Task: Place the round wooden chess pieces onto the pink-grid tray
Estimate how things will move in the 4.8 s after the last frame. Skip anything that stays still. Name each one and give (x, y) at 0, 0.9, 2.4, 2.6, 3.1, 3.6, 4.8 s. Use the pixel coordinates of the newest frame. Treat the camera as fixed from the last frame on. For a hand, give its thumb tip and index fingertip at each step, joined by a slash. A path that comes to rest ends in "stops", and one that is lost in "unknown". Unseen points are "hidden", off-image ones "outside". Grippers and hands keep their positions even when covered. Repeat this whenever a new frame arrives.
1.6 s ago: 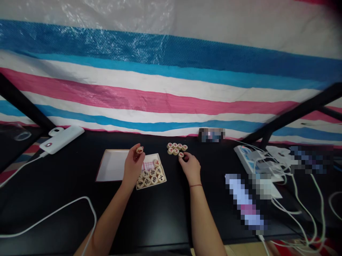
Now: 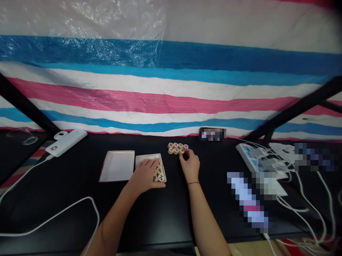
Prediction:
round wooden chess piece, red character: hidden (161, 161) (189, 154) (189, 154) hidden hidden hidden
round wooden chess piece, red character: hidden hidden (160, 163) (162, 162) (189, 153) stops
left hand: (165, 183)/(161, 160) (161, 166)/(161, 165) (162, 165)/(163, 160) (160, 165)/(162, 159) (163, 189)/(166, 167) (163, 183)/(164, 165) (145, 166)/(146, 170)
right hand: (182, 154)/(184, 151) (163, 157)/(160, 159) (164, 161)/(163, 157) (159, 163)/(158, 159) (190, 154)/(192, 148) (188, 156)/(188, 153) (164, 157)/(160, 162)

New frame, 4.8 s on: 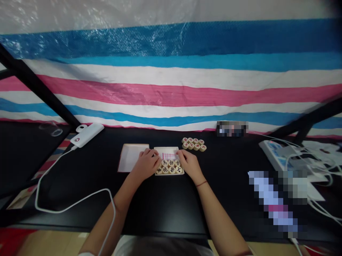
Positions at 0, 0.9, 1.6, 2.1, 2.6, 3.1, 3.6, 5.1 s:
round wooden chess piece, black character: hidden (157, 161) (177, 152) (187, 155) (188, 154) (188, 152) hidden hidden
round wooden chess piece, black character: hidden hidden (165, 148) (160, 146) (173, 157) (197, 151) (187, 152) (188, 151)
left hand: (160, 160)/(160, 163) (156, 164)/(159, 160) (168, 151)/(165, 149) (162, 148)/(159, 142) (173, 160)/(172, 154) (174, 162)/(173, 153) (172, 160)/(173, 156) (163, 158)/(164, 155)
right hand: (179, 152)/(175, 156) (178, 152)/(174, 154) (177, 157)/(177, 152) (188, 159)/(190, 158) (176, 158)/(179, 154) (195, 152)/(197, 151) (189, 155)/(189, 154) unknown

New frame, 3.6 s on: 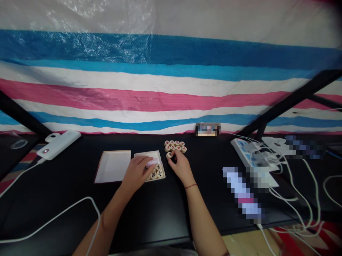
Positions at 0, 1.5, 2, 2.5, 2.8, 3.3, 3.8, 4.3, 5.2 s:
round wooden chess piece, black character: hidden hidden hidden (151, 160) (152, 163) (159, 159) (174, 156) (174, 155) hidden
round wooden chess piece, black character: hidden hidden hidden hidden (149, 161) (149, 161) (146, 156) (158, 166) (175, 154)
left hand: (153, 165)/(154, 160) (145, 164)/(146, 160) (145, 164)/(147, 159) (150, 162)/(151, 158) (152, 162)/(153, 159) (151, 160)/(150, 158) (148, 156)/(147, 152) (157, 170)/(161, 160) (156, 169)/(160, 162)

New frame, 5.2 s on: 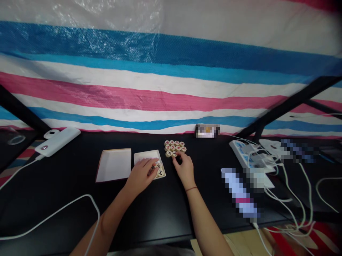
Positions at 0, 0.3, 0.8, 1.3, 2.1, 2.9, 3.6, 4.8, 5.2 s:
round wooden chess piece, black character: hidden hidden hidden hidden (157, 163) (179, 159) (180, 156) hidden hidden
round wooden chess piece, black character: hidden hidden hidden hidden hidden hidden (159, 165) (180, 154) (179, 153)
left hand: (157, 168)/(160, 161) (157, 168)/(159, 161) (152, 165)/(155, 160) (152, 166)/(151, 168) (155, 164)/(155, 162) (149, 165)/(153, 164) (156, 162)/(157, 164) (150, 162)/(152, 160) (146, 159)/(149, 157)
right hand: (175, 157)/(175, 154) (174, 155)/(174, 154) (166, 160)/(164, 159) (164, 163)/(158, 161) (158, 169)/(155, 162) (180, 160)/(178, 158) (160, 168)/(158, 161) (180, 158)/(180, 155) (180, 157)/(181, 154)

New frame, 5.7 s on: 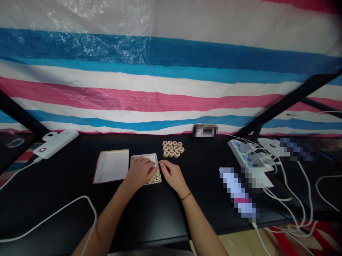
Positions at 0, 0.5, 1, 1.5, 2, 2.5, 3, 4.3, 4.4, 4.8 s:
round wooden chess piece, black character: hidden (155, 170) (155, 162) (182, 155) (182, 156) (183, 156) hidden hidden hidden hidden
round wooden chess piece, black character: hidden hidden hidden (148, 161) (146, 160) (161, 161) (183, 156) stops
left hand: (155, 167)/(154, 167) (157, 170)/(156, 172) (155, 164)/(157, 162) (150, 161)/(152, 158) (148, 162)/(149, 157) (154, 169)/(161, 160) (151, 167)/(157, 167) (143, 164)/(147, 161) (138, 164)/(142, 164) (138, 172)/(136, 178)
right hand: (161, 163)/(155, 164) (160, 163)/(156, 167) (160, 166)/(156, 161) (180, 157)/(181, 151) (183, 158)/(182, 156) (163, 163)/(162, 158) (184, 160)/(184, 156) (167, 161)/(164, 157) (158, 164)/(154, 163) (159, 165)/(154, 164)

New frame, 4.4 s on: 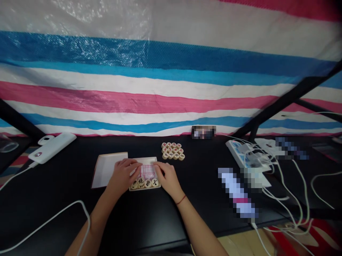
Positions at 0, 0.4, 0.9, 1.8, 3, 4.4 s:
round wooden chess piece, black character: (135, 185) (137, 184) (141, 182) (150, 174) (166, 163) hidden
round wooden chess piece, black character: hidden hidden hidden hidden (151, 170) (166, 162)
left hand: (138, 167)/(142, 166) (138, 175)/(136, 181) (139, 178)/(142, 182) (146, 171)/(147, 169) (149, 172)/(152, 169) (142, 168)/(146, 167)
right hand: (158, 166)/(154, 165) (159, 167)/(153, 166) (163, 166)/(158, 164) (148, 178)/(148, 170) (152, 178)/(152, 167) (167, 165)/(167, 163)

